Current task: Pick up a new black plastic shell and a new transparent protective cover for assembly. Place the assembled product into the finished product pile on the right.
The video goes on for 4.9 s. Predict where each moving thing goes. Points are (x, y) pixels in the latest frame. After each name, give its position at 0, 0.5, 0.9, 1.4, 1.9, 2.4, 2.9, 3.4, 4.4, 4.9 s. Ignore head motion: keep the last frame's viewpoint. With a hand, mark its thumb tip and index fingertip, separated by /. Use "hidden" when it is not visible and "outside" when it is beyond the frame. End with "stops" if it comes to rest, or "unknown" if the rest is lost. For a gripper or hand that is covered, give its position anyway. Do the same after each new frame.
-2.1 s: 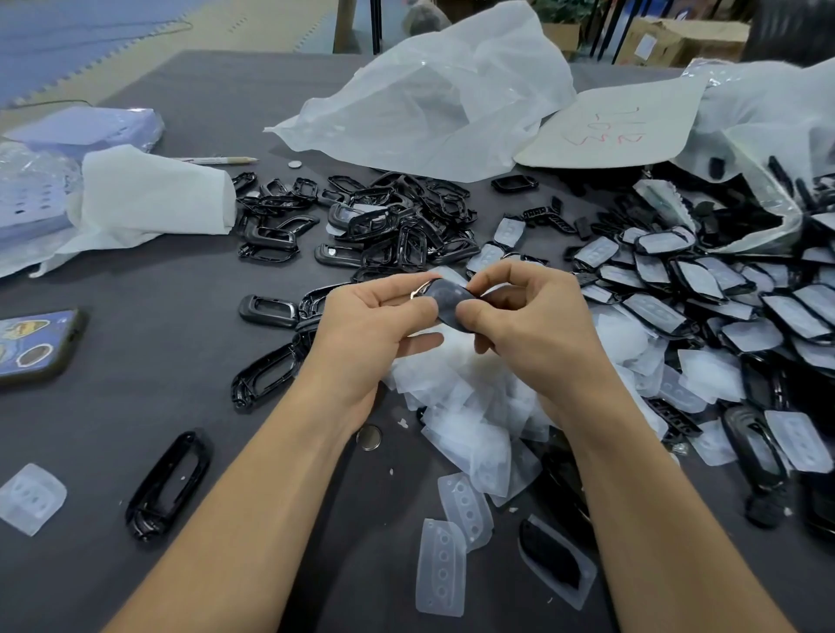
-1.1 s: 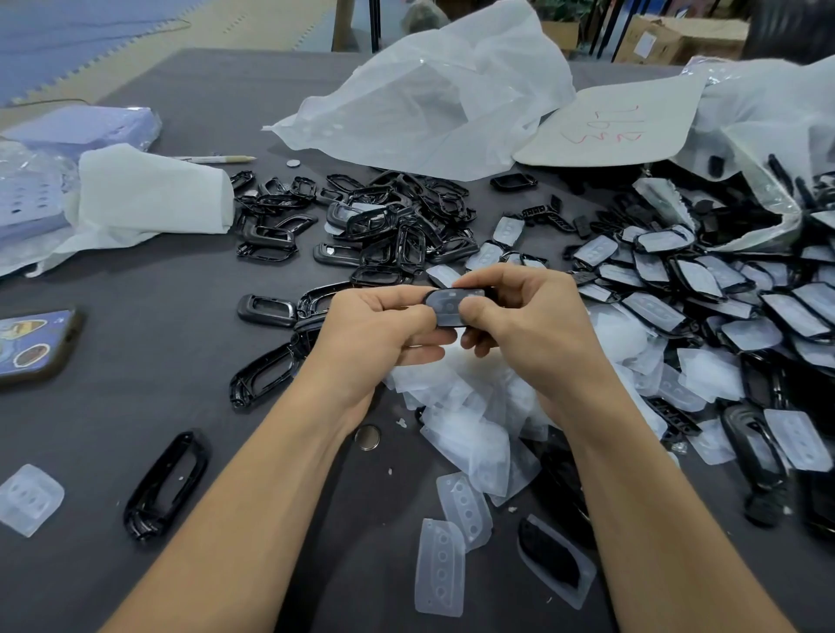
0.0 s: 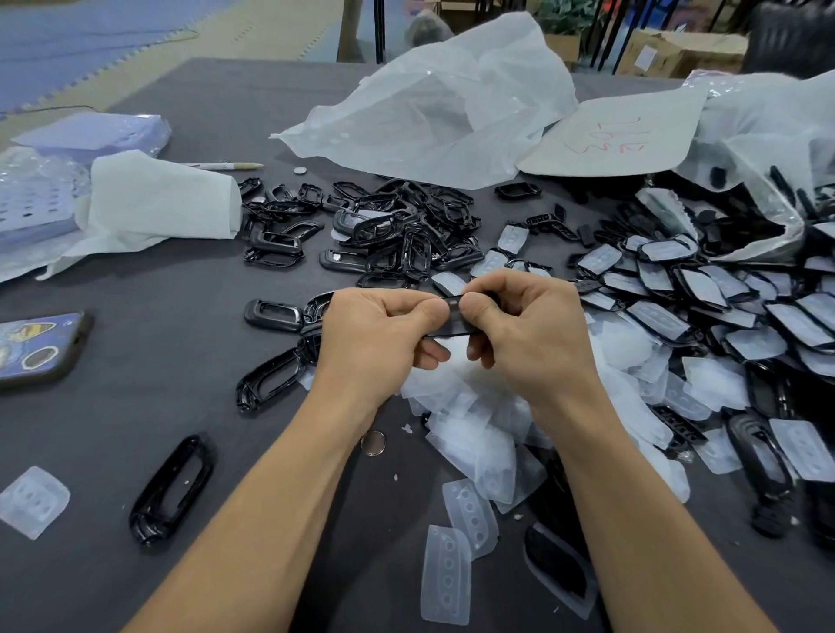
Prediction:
black plastic key shell: (453, 317) (457, 319) (457, 313) (455, 312) (452, 321) (454, 322) (635, 273) hidden hidden hidden
transparent protective cover: (453, 318) (451, 321) (446, 316) (454, 312) (450, 322) (441, 326) (635, 273) hidden hidden hidden
black plastic key shell: hidden hidden hidden hidden hidden hidden hidden (388, 301) (433, 306) (429, 318)
small black button insert: hidden hidden hidden hidden hidden hidden hidden hidden (530, 230) (452, 283)
left hand: (440, 305)/(456, 314) (432, 329)/(452, 328) (434, 324)/(454, 314) (432, 319)/(450, 312) (433, 301)/(453, 302) (427, 306)/(440, 322) (380, 288)/(390, 301) (381, 305)/(396, 292) (445, 333)/(436, 289) (426, 337)/(447, 295)
right hand: (465, 301)/(461, 308) (461, 304)/(457, 308) (464, 304)/(453, 296) (483, 301)/(452, 291) (470, 312)/(453, 305) (447, 347)/(430, 302) (618, 289)/(631, 252) (473, 293)/(443, 282) (542, 237)/(524, 224) (451, 290)/(435, 274)

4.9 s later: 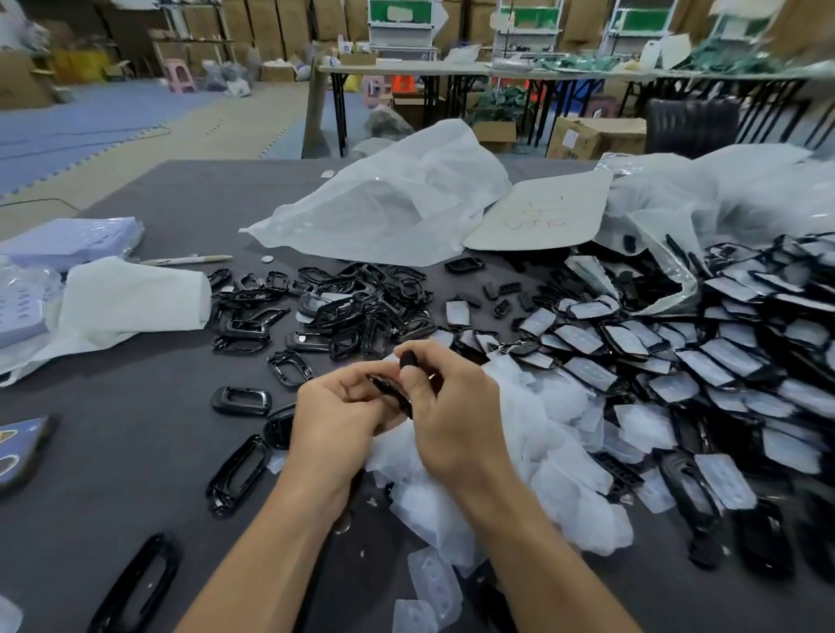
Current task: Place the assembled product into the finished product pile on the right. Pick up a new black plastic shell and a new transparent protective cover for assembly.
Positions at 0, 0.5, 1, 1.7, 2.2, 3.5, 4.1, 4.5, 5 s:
black plastic key shell: (391, 393) (391, 398) (393, 383) (402, 379) (410, 369) (398, 376) (395, 382) (407, 372) (411, 367)
small black button insert: (408, 360) (412, 353) (416, 346) (403, 362) (409, 362) (396, 368) (398, 378) (392, 374) (384, 368)
left hand: (391, 410)/(406, 371) (391, 383)/(395, 382) (387, 369)/(385, 350) (384, 362)/(393, 356) (403, 376)/(405, 345) (398, 371)/(407, 351) (400, 370)/(404, 363) (397, 373)/(404, 358) (395, 373)/(389, 341)
right hand: (409, 366)/(393, 354) (417, 371)/(412, 364) (420, 359)/(416, 351) (420, 359)/(411, 380) (424, 361)/(424, 366) (409, 371)/(407, 381) (410, 385)/(408, 387) (421, 371)/(412, 358) (429, 362)/(420, 351)

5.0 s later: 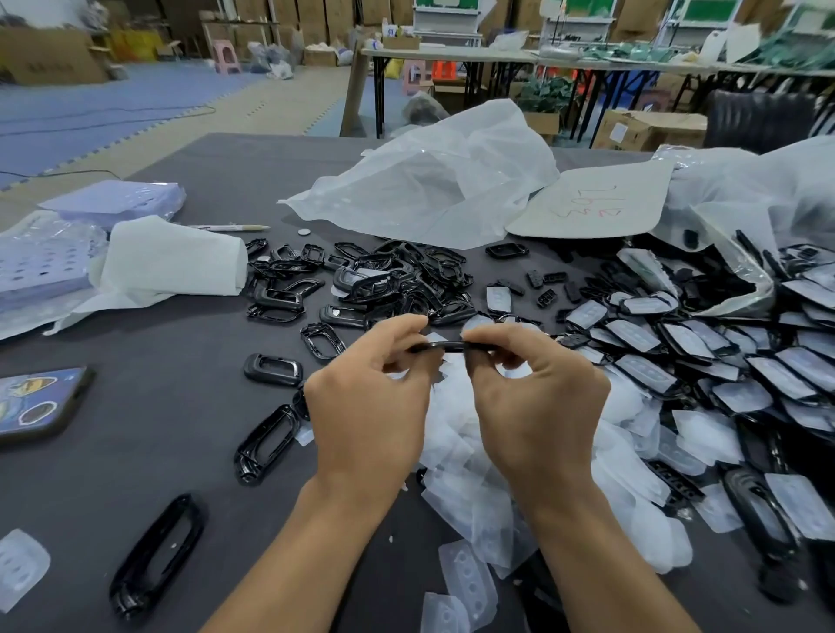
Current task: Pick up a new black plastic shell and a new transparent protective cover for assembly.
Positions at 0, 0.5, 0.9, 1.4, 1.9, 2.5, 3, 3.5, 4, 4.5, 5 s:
black plastic key shell: (451, 346) (416, 343) (362, 340) (401, 368) (413, 368) (413, 364) (402, 359) (431, 373) (446, 374) (445, 378) (427, 361)
small black button insert: (422, 345) (414, 339) (361, 337) (400, 364) (411, 364) (411, 361) (402, 357) hidden hidden hidden hidden
transparent protective cover: hidden hidden hidden (450, 351) (450, 346) (448, 363) (443, 354) (436, 380) (442, 375) (440, 372) (423, 356)
left hand: (433, 351)/(431, 316) (415, 341)/(429, 325) (363, 341)/(369, 328) (402, 363)/(415, 342) (412, 366)/(425, 345) (423, 364)/(441, 342) (410, 359)/(417, 338) (443, 361)/(452, 350) (441, 393)/(468, 350) (448, 399)/(474, 354) (436, 378)/(448, 339)
right hand: (471, 342)/(464, 328) (462, 349)/(466, 317) (404, 403)/(419, 378) (445, 351)/(449, 354) (455, 357)/(449, 346) (447, 369)/(437, 361) (446, 337)/(442, 351) (424, 365)/(436, 364) (432, 358)/(445, 357) (430, 357)/(459, 356) (443, 353)/(449, 367)

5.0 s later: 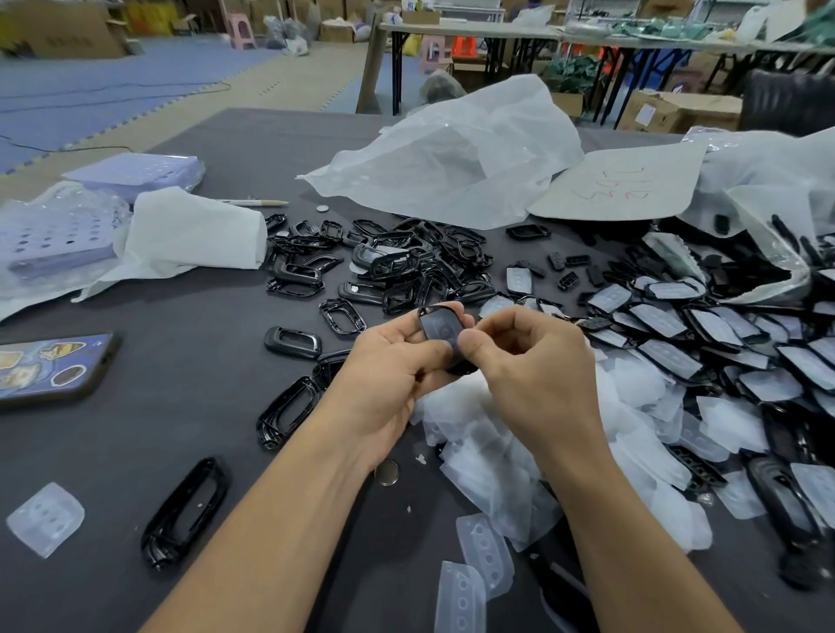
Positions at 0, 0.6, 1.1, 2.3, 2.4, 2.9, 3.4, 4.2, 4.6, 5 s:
black plastic key shell: (447, 338) (451, 340) (461, 338) (462, 335) (463, 335) (466, 336) (471, 332) (469, 335) (467, 336) (451, 320)
transparent protective cover: (444, 333) (450, 340) (458, 338) (461, 336) (462, 336) (464, 337) (468, 332) (467, 335) (466, 336) (454, 320)
left hand: (455, 355)/(469, 316) (434, 332)/(443, 323) (439, 347)/(456, 324) (442, 335)/(464, 314) (442, 336)/(461, 313) (440, 337)/(462, 325) (429, 369)/(465, 326) (442, 344)/(457, 344) (447, 341)/(465, 332) (433, 324)/(453, 317)
right hand: (464, 331)/(470, 344) (463, 334)/(462, 338) (473, 333)/(469, 328) (480, 331)/(466, 312) (483, 330)/(465, 312) (485, 326)/(471, 314) (492, 330)/(475, 313) (487, 328)/(469, 311) (489, 326)/(468, 312) (490, 310)/(496, 320)

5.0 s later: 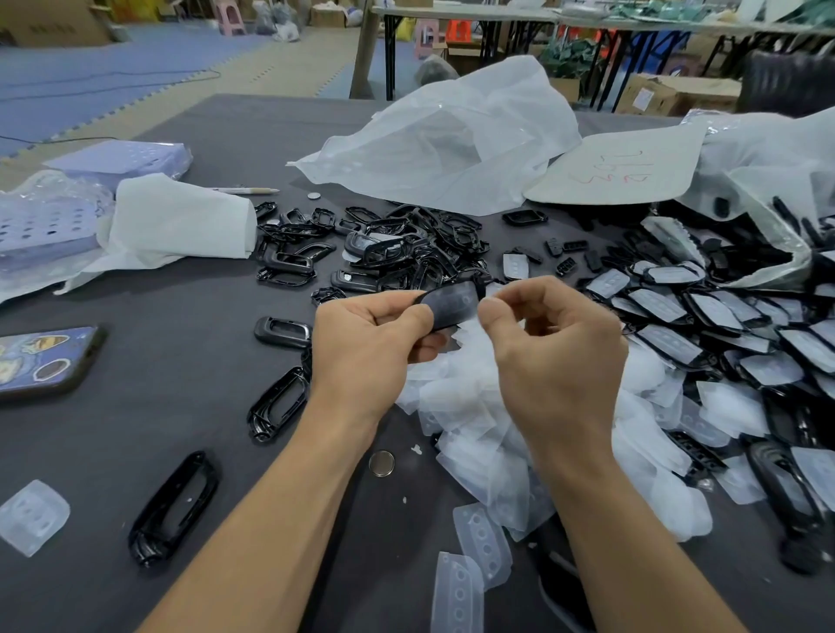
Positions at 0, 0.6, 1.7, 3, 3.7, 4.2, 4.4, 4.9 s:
black plastic key shell: (446, 307) (455, 306) (468, 323) (465, 325) (453, 323) (445, 321) (452, 322) (462, 326)
transparent protective cover: (449, 307) (456, 306) (463, 323) (462, 325) (451, 323) (444, 320) (451, 322) (460, 326)
left hand: (427, 311)/(447, 303) (433, 309)/(454, 300) (434, 323)/(465, 318) (439, 332)/(450, 312) (427, 332)/(446, 315) (429, 322)/(442, 303) (430, 326)/(447, 303) (437, 329)/(458, 310)
right hand: (486, 295)/(492, 305) (465, 309)/(477, 313) (475, 308)/(493, 300) (481, 314)/(485, 312) (517, 291)/(509, 308) (445, 319)/(461, 320) (465, 311)/(478, 319) (475, 321)/(479, 303)

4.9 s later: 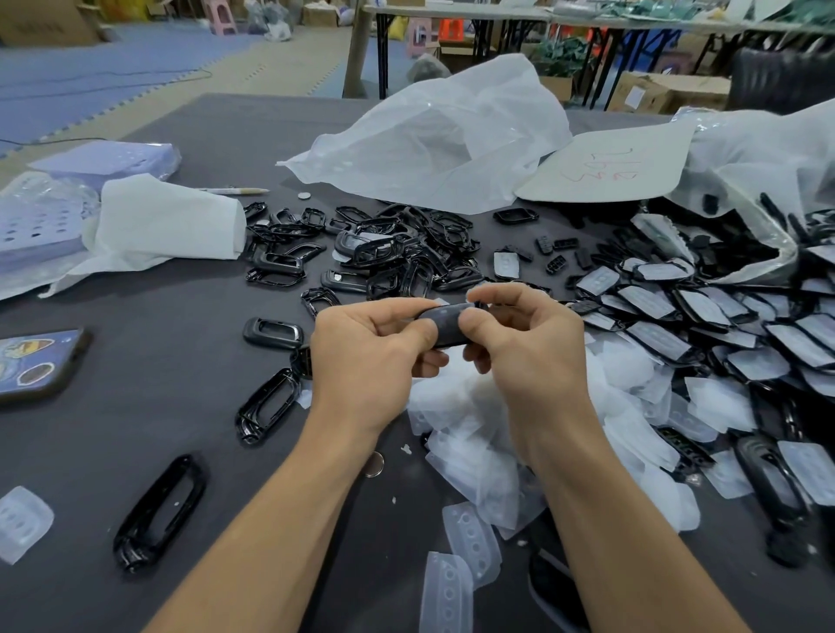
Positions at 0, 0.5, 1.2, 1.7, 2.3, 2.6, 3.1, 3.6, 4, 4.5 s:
right hand: (463, 320)/(466, 302) (469, 326)/(465, 306) (472, 304)/(464, 305) (463, 318)/(460, 298) (468, 330)/(457, 308) (490, 312)/(465, 304) (465, 311)/(464, 312) (479, 325)/(455, 316) (461, 329)/(455, 316) (466, 339)/(451, 314)

